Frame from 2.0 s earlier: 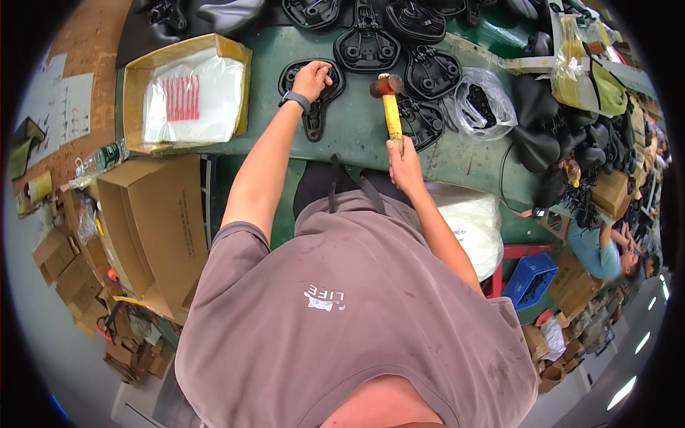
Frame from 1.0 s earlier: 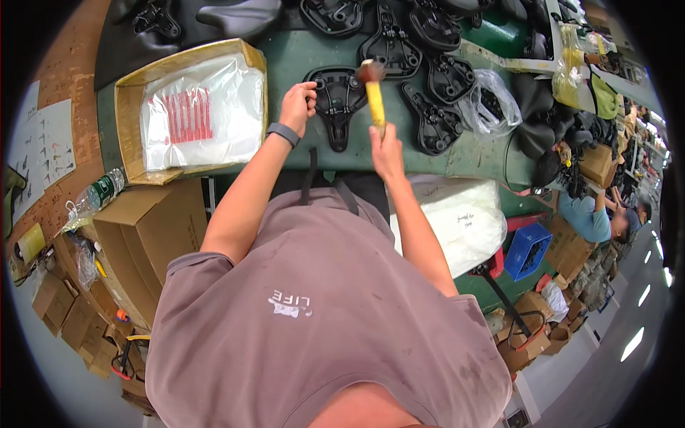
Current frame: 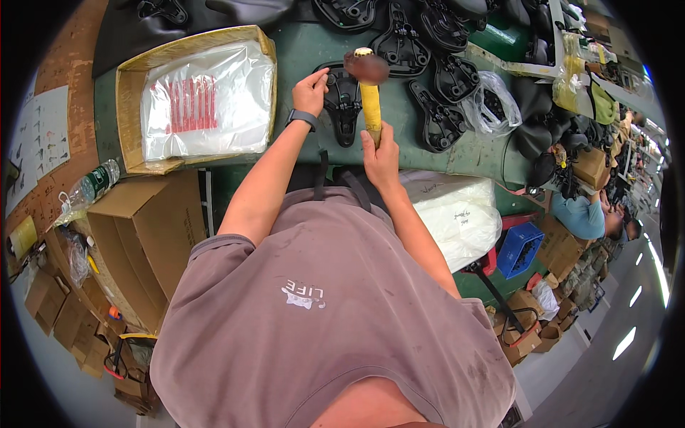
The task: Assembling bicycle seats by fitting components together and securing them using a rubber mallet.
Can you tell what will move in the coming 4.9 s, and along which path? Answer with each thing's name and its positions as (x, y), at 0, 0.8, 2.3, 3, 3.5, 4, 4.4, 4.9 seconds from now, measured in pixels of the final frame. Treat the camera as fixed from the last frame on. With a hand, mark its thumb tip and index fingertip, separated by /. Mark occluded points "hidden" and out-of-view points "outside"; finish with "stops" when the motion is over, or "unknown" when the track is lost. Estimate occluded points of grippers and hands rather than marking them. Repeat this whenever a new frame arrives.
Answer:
yellow-handled mallet: (369, 94) (430, 91) (447, 92) (479, 95) (465, 106) (437, 58) outside (376, 43)
black bicycle seat: (341, 96) (341, 96) (341, 96) (341, 96) (336, 93) (307, 58) (102, 19) (107, 15)
black bicycle seat: (437, 120) (437, 120) (437, 120) (437, 120) (432, 115) (385, 85) (180, 18) outside
left hand: (326, 76)/(329, 70) (397, 60)/(396, 52) (422, 64)/(421, 61) (403, 48)/(402, 45) (356, 107)/(334, 101) (297, 48)/(297, 46) outside (357, 17)/outside
right hand: (363, 131)/(373, 122) (416, 120)/(414, 128) (432, 114)/(428, 122) (447, 107)/(453, 107) (446, 124)/(454, 128) (403, 96)/(412, 88) (305, 26)/outside (387, 70)/(398, 58)

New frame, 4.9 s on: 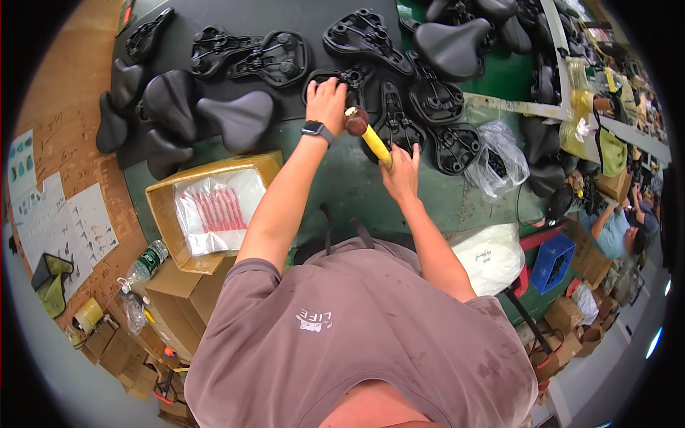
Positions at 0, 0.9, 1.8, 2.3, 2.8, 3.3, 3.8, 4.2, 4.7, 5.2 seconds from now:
yellow-handled mallet: (369, 135) (368, 187) (432, 146) (422, 169) (409, 181) (404, 106) (494, 87) (485, 24) (484, 91) (451, 109)
black bicycle seat: (394, 128) (392, 200) (315, 104) (296, 113) (204, 84) (188, 82) stops
black bicycle seat: (336, 89) (340, 198) (352, 210) stops
black bicycle seat: (454, 147) (454, 147) (455, 145) (424, 178) (411, 188) (410, 200) stops
black bicycle seat: (364, 39) (364, 39) (364, 39) (364, 39) (364, 39) (351, 46) (314, 146) stops
black bicycle seat: (435, 94) (435, 94) (435, 94) (435, 94) (435, 94) (427, 103) (433, 174) stops
black bicycle seat: (452, 47) (452, 47) (452, 47) (452, 47) (452, 47) (452, 47) (452, 47) (435, 51) (365, 77) (348, 80)
black bicycle seat: hidden hidden hidden hidden hidden hidden (497, 60) (497, 60) (497, 60) (462, 59)
black bicycle seat: hidden hidden hidden hidden hidden hidden (491, 36) (478, 28) (484, 104) (463, 113)
left hand: (345, 111)/(346, 84) (334, 208)/(324, 207) (363, 184)/(355, 180) (328, 105)/(290, 82) (210, 89)/(176, 99) (380, 75)/(373, 51) (393, 77)/(356, 60) (420, 46)/(400, 39) (392, 107)/(396, 95) (434, 91)/(431, 75)
right hand: (384, 162)/(393, 148) (380, 220)/(390, 210) (441, 177)/(450, 164) (419, 198)/(425, 194) (425, 202)/(429, 187) (430, 133)/(434, 122) (479, 108)/(486, 106) (471, 41)/(485, 45) (472, 112)/(486, 111) (454, 138)/(466, 129)

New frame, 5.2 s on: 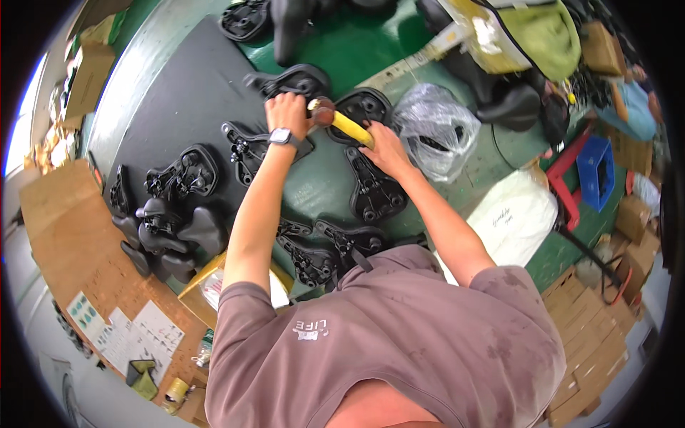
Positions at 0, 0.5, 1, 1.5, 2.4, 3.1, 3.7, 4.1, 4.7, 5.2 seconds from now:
yellow-handled mallet: (341, 122) (474, 181) (463, 175) (464, 178) (470, 176) (471, 231) (464, 220) (456, 216) (435, 216) (436, 207)
black bicycle seat: (293, 85) (321, 164) (325, 193) stops
handful of small black plastic parts: hidden hidden hidden hidden (436, 126) (400, 224) hidden hidden hidden hidden
left hand: (315, 118)/(300, 107) (334, 185)/(321, 184) (418, 170)/(413, 169) (441, 124)/(438, 121) (433, 111)/(441, 124) (408, 221)/(413, 214) (413, 197)/(407, 195) (411, 185)/(400, 187) (412, 191)/(402, 194) (376, 222)/(379, 216)
right hand: (364, 147)/(370, 129) (451, 199)/(461, 195) (453, 197)/(461, 200) (456, 201)/(464, 203) (460, 198)/(464, 201) (457, 255)/(461, 256) (453, 252)/(456, 249) (448, 248)/(452, 242) (433, 247)/(438, 238) (430, 239)/(439, 232)

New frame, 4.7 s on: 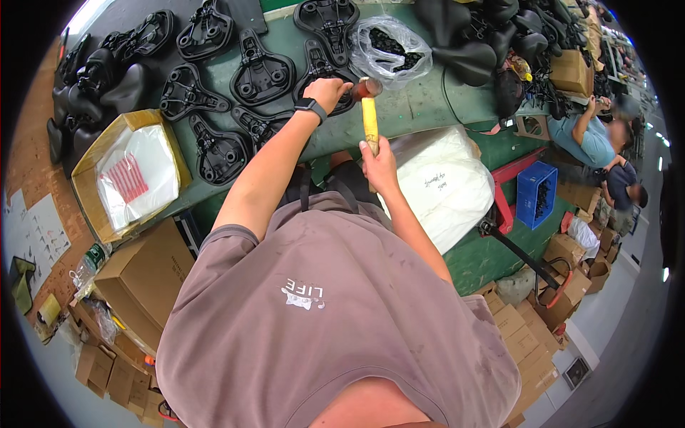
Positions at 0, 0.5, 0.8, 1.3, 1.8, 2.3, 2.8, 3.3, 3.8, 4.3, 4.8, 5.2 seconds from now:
yellow-handled mallet: (369, 110) (374, 95) (362, 109) (352, 108) (338, 110) (335, 129) (342, 137) (337, 137) (315, 136) (321, 133) (321, 143) (298, 153)
handful of small black plastic parts: hidden hidden hidden hidden (258, 145) (290, 143) hidden hidden hidden (269, 169) hidden hidden
left hand: (350, 84)/(338, 90) (303, 103)/(307, 103) (326, 99)/(320, 101) (323, 96)/(320, 93) (257, 133)/(264, 124) (285, 133)/(295, 122) (297, 132)/(290, 120) (299, 129)/(298, 126) (285, 125)/(287, 123) (266, 161)/(271, 153) (278, 155)/(280, 147) (279, 155)/(282, 147)
right hand: (361, 144)/(368, 141) (359, 130)/(371, 129) (353, 145)/(358, 142) (347, 146)/(355, 139) (340, 146)/(350, 139) (335, 166)/(345, 157) (339, 172)/(349, 164) (335, 174)/(345, 166) (321, 173)/(332, 159) (324, 169)/(334, 157) (329, 180)/(336, 172) (318, 186)/(323, 175)

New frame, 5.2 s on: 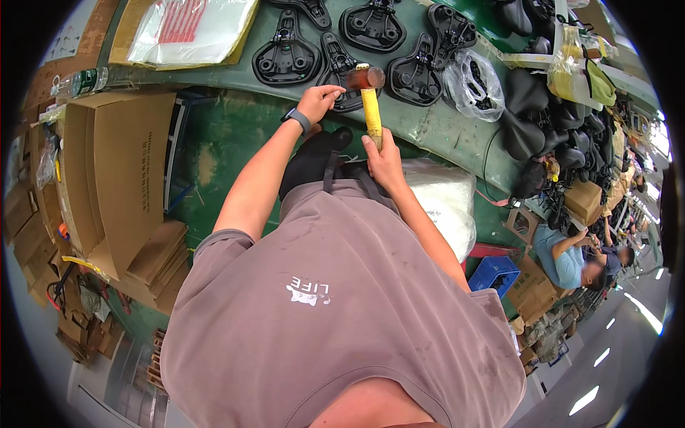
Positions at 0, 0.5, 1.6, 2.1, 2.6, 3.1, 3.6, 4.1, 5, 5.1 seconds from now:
yellow-handled mallet: (369, 101) (378, 96) (343, 125) (356, 91) (325, 77) (317, 79) (295, 67) (280, 81) (351, 1) outside
left hand: (342, 94)/(348, 90) (340, 92)/(346, 90) (303, 77)/(305, 77) (314, 65)/(315, 57) (268, 64)/(275, 53) (279, 65)/(279, 64) (285, 66)/(286, 64) (242, 65)/(248, 71) outside outside
right hand: (366, 139)/(373, 135) (370, 134)/(380, 126) (350, 154)/(362, 147) (334, 125)/(344, 126) (314, 109)/(329, 108) (296, 112)/(309, 112) (276, 102)/(294, 97) (278, 115)/(294, 108) (330, 24)/(337, 31) (334, 14)/(341, 21)

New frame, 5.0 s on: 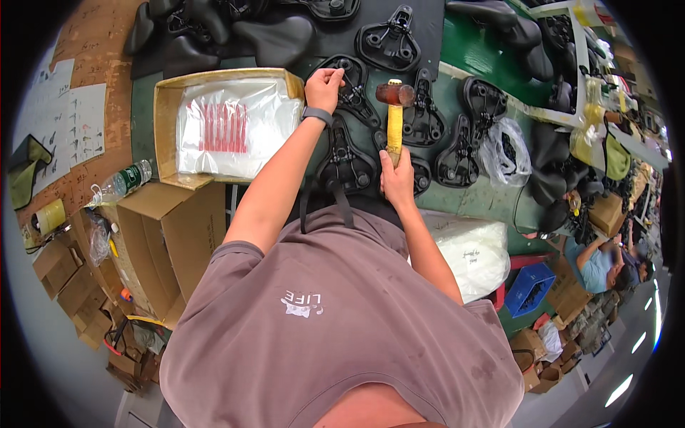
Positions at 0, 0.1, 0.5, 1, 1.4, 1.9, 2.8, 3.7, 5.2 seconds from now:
yellow-handled mallet: (395, 117) (395, 104) (386, 91) (370, 76) (368, 99) (350, 93) (429, 113) (431, 71) (427, 63)
left hand: (340, 72)/(340, 73) (345, 64)/(341, 63) (351, 70)/(346, 56) (321, 105)/(324, 103) (324, 81)/(321, 83) (315, 87)/(316, 86) (403, 54)/(399, 52) (409, 59)/(415, 51) (377, 40)/(381, 36)
right hand: (382, 152)/(388, 151) (383, 139)/(389, 138) (377, 123)/(384, 123) (368, 110)/(382, 109) (364, 135)/(377, 133) (347, 127)/(360, 115) (406, 142)/(409, 151) (411, 95)/(415, 105) (403, 87)/(408, 97)

